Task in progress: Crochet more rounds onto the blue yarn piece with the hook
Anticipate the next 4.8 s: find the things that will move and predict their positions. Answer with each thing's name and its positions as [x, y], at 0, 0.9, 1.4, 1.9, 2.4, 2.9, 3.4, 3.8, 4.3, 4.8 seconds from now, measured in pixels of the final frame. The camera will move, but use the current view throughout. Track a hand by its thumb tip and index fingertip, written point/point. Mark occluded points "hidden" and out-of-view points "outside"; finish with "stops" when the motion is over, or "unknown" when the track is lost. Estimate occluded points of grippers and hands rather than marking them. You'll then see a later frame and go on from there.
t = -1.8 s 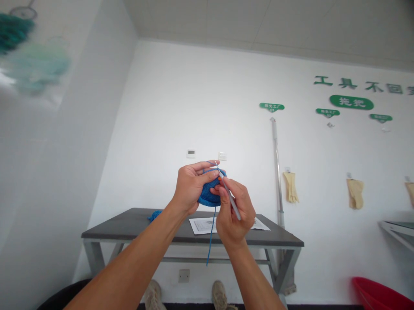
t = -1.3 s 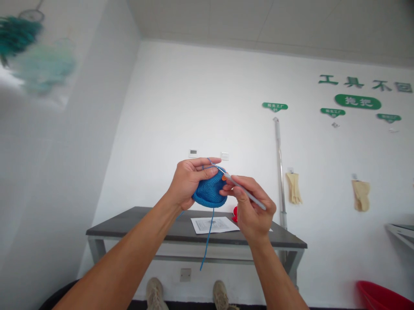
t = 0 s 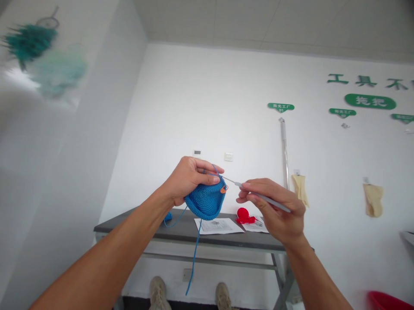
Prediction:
blue crocheted piece: [206, 199] [194, 208] [196, 207] [204, 201] [210, 208] [217, 210] [216, 210] [219, 215] stops
gray-handled crochet hook: [258, 195] [256, 194] [251, 186] [244, 184] [245, 187] [250, 191] [252, 192] [252, 192] [255, 194] [260, 198]
left hand: [225, 181]/[225, 174] [216, 198]/[223, 195] [219, 194]/[221, 187] [222, 182]/[219, 176] [228, 187]/[225, 181] [238, 193]/[229, 188] [239, 190]/[228, 171] [241, 194]/[230, 183] [242, 197]/[234, 175] [240, 193]/[229, 167]
right hand: [248, 196]/[244, 187] [244, 197]/[237, 195] [251, 179]/[242, 183] [246, 179]/[239, 180] [247, 182]/[239, 181] [253, 186]/[246, 184] [254, 187]/[245, 185] [258, 187]/[249, 184] [262, 190]/[252, 188] [265, 193]/[255, 190]

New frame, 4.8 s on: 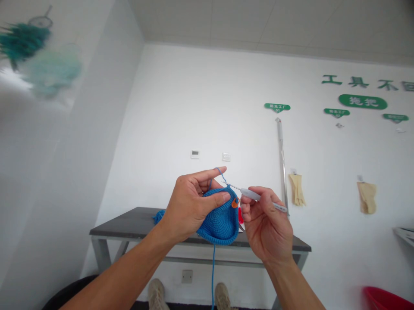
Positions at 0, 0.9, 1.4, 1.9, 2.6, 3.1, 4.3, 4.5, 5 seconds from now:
blue crocheted piece: [219, 219] [218, 216] [214, 225] [215, 231] [212, 233] [210, 231] [214, 229] [215, 230] [220, 230]
gray-handled crochet hook: [259, 198] [265, 206] [277, 200] [275, 200] [269, 199] [287, 225] [286, 227] [283, 224] [270, 216]
left hand: [239, 194]/[228, 168] [234, 194]/[221, 164] [236, 201]/[229, 176] [237, 202]/[232, 181] [232, 204]/[230, 180] [231, 201]/[228, 178] [234, 199]/[230, 178] [237, 201]/[232, 179] [242, 201]/[219, 166]
right hand: [264, 193]/[253, 190] [270, 199]/[256, 197] [277, 182]/[266, 204] [277, 184]/[266, 208] [272, 186]/[265, 204] [274, 212]/[271, 213] [271, 211]/[267, 215] [270, 211]/[265, 209] [270, 211]/[262, 202]

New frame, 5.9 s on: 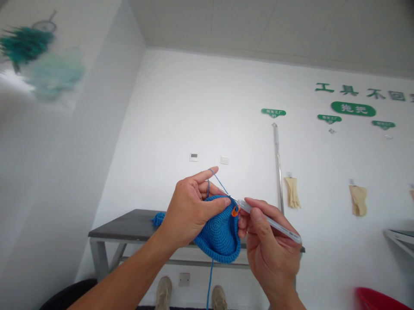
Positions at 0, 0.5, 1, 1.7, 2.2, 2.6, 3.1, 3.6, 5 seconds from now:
blue crocheted piece: [218, 230] [222, 232] [202, 226] [208, 228] [204, 221] [204, 219] [212, 210] [213, 217] [213, 214]
gray-handled crochet hook: [265, 219] [274, 222] [246, 211] [255, 213] [253, 210] [249, 209] [250, 199] [260, 203] [275, 227]
left hand: [240, 200]/[215, 168] [243, 204]/[219, 166] [218, 197]/[203, 167] [227, 193]/[209, 167] [223, 189]/[207, 161] [219, 190]/[198, 161] [225, 183]/[201, 157] [227, 185]/[202, 155] [219, 184]/[198, 148]
right hand: [254, 210]/[249, 202] [259, 211]/[255, 202] [233, 202]/[229, 195] [242, 202]/[238, 195] [238, 198]/[235, 190] [235, 198]/[231, 190] [238, 192]/[234, 184] [250, 196]/[245, 186] [249, 213]/[244, 202]

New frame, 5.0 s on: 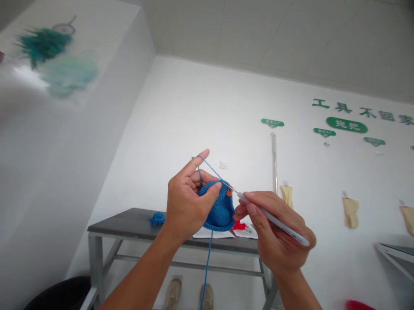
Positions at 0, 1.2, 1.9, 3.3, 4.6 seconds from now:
blue crocheted piece: [218, 207] [229, 200] [224, 208] [223, 211] [210, 212]
gray-handled crochet hook: [268, 215] [271, 211] [281, 221] [264, 230] [248, 209]
left hand: [225, 182]/[207, 151] [233, 178]/[223, 151] [236, 179]/[216, 148] [248, 189]/[223, 158] [229, 188]/[214, 155]
right hand: [248, 206]/[246, 194] [254, 195]/[255, 190] [260, 206]/[259, 196] [245, 215]/[250, 200] [258, 226]/[241, 208]

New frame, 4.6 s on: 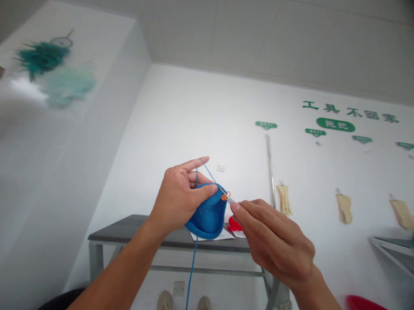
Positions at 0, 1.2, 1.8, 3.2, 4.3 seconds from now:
blue crocheted piece: [207, 212] [211, 219] [214, 219] [195, 239] [192, 244]
gray-handled crochet hook: [237, 207] [245, 204] [241, 234] [275, 232] [279, 228]
left hand: [221, 189]/[209, 160] [225, 193]/[217, 164] [232, 198]/[219, 169] [224, 212]/[222, 187] [223, 220]/[226, 196]
right hand: [247, 220]/[230, 205] [243, 195]/[238, 201] [229, 222]/[234, 209] [258, 232]/[247, 219] [262, 230]/[251, 222]

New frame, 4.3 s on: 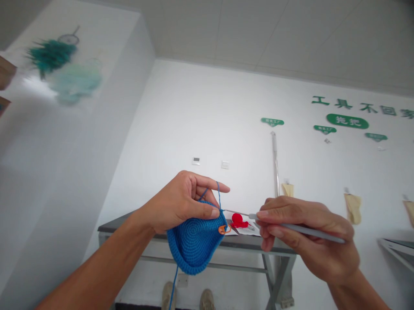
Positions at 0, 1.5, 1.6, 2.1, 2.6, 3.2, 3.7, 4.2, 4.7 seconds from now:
blue crocheted piece: [196, 239] [205, 241] [205, 240] [206, 238] [206, 239] [206, 238] [207, 237] [210, 238] [211, 235]
gray-handled crochet hook: [285, 226] [252, 213] [276, 211] [291, 232] [293, 237] [290, 234] [283, 234] [270, 227] [279, 228]
left hand: [227, 216]/[230, 193] [234, 213]/[231, 179] [233, 213]/[230, 179] [233, 210]/[226, 177] [232, 208]/[227, 177] [232, 208]/[227, 176] [236, 207]/[226, 175] [235, 210]/[218, 169] [227, 204]/[213, 166]
right hand: [267, 227]/[256, 219] [261, 191]/[260, 224] [280, 197]/[269, 220] [273, 219]/[270, 219] [270, 223]/[270, 222] [267, 218]/[266, 218] [261, 222]/[261, 216] [266, 221]/[258, 209] [264, 220]/[259, 211]

